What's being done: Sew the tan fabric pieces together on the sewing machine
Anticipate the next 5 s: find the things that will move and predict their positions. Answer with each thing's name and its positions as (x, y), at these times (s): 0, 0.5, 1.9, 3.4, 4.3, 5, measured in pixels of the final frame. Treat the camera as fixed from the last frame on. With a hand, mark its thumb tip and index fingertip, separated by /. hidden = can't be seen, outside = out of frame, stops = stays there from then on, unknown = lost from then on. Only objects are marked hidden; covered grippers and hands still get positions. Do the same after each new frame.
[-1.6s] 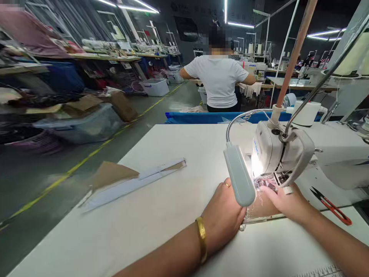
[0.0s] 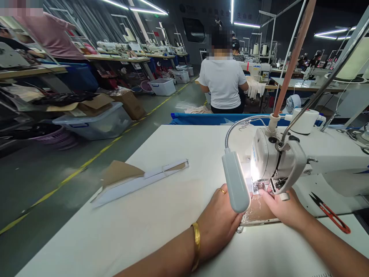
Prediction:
sheer tan fabric piece: hidden hidden hidden (189, 224) (245, 237) (259, 211)
left hand: (244, 203)/(252, 200) (244, 205)/(252, 202) (246, 206)/(255, 200) (180, 216)/(180, 228) (220, 265)/(223, 249) (245, 206)/(235, 222)
right hand: (263, 187)/(263, 193) (263, 187)/(263, 193) (264, 188)/(270, 197) (188, 219)/(196, 204) (259, 246)/(265, 262) (278, 199)/(277, 203)

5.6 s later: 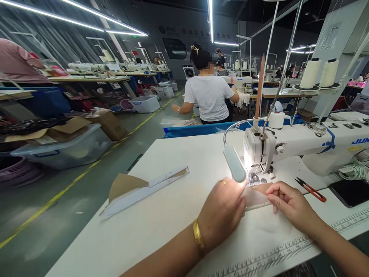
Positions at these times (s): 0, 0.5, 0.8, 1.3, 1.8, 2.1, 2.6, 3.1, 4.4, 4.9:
sheer tan fabric piece: (257, 202) (273, 259) (256, 193) (248, 200) (245, 201) (245, 201) (246, 200) (245, 200) (249, 199) (250, 199)
left hand: (245, 198)/(251, 192) (281, 237)/(274, 271) (251, 200)/(237, 211) (250, 187)/(241, 199) (242, 187)/(236, 189) (239, 186)/(238, 183) (240, 184)/(243, 188) (241, 184)/(246, 189) (246, 194)/(251, 197) (246, 197)/(250, 198)
right hand: (268, 195)/(268, 199) (285, 254)/(260, 231) (267, 192)/(272, 194) (271, 201)/(268, 202) (260, 221)/(261, 227) (260, 220)/(261, 228) (258, 225)/(261, 230) (261, 219)/(264, 228) (259, 228)/(263, 238) (262, 219)/(261, 224)

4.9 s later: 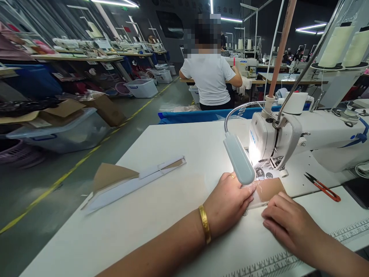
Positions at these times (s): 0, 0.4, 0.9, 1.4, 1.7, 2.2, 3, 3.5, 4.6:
left hand: (250, 194)/(254, 194) (250, 196)/(252, 195) (251, 197)/(252, 195) (253, 190)/(251, 186) (253, 191)/(251, 186) (252, 191)/(251, 188) (250, 194)/(253, 195) (250, 196)/(252, 199) (249, 200)/(251, 208)
right hand: (268, 219)/(267, 225) (267, 224)/(267, 232) (264, 200)/(255, 199) (266, 195)/(260, 200) (267, 195)/(258, 198) (267, 195)/(256, 195) (265, 194)/(261, 200) (266, 194)/(261, 202) (266, 199)/(257, 202)

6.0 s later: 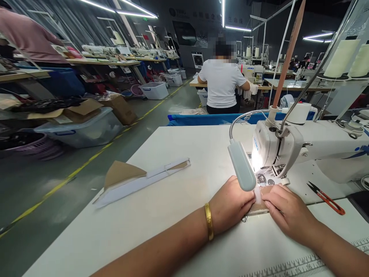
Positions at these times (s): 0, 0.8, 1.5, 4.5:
sheer tan fabric piece: (258, 196) (258, 196) (257, 193) (256, 188)
left hand: (253, 196)/(251, 207) (255, 199)/(252, 209) (255, 197)/(253, 208) (252, 188)/(253, 195)
right hand: (270, 201)/(266, 208) (272, 207)/(260, 208) (271, 204)/(259, 203) (269, 195)/(260, 192)

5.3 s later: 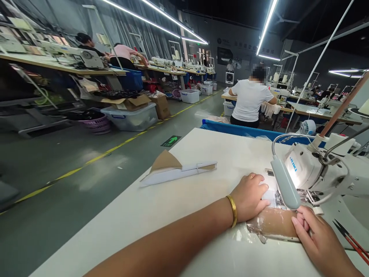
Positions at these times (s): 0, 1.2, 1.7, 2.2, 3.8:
sheer tan fabric piece: (269, 190) (262, 177) hidden hidden hidden
left hand: (268, 201)/(263, 197) (259, 173)/(261, 173) (266, 180)/(272, 182) (267, 181)/(265, 182) unknown
right hand: (295, 221)/(290, 211) (293, 215)/(286, 212) (291, 216)/(285, 216) stops

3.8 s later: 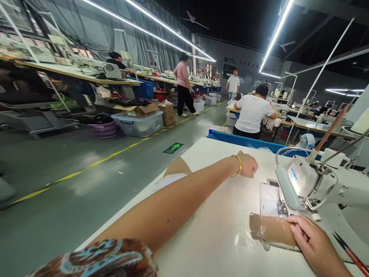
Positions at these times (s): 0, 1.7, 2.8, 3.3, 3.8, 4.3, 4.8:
sheer tan fabric piece: hidden hidden (265, 239) (294, 238) (314, 269) (309, 259) (289, 232)
right hand: (292, 226)/(286, 226) (295, 229)/(287, 228) (278, 233)/(270, 227) (321, 262)/(301, 243) (349, 275)/(326, 251) (301, 270)/(292, 240) (295, 227)/(299, 236)

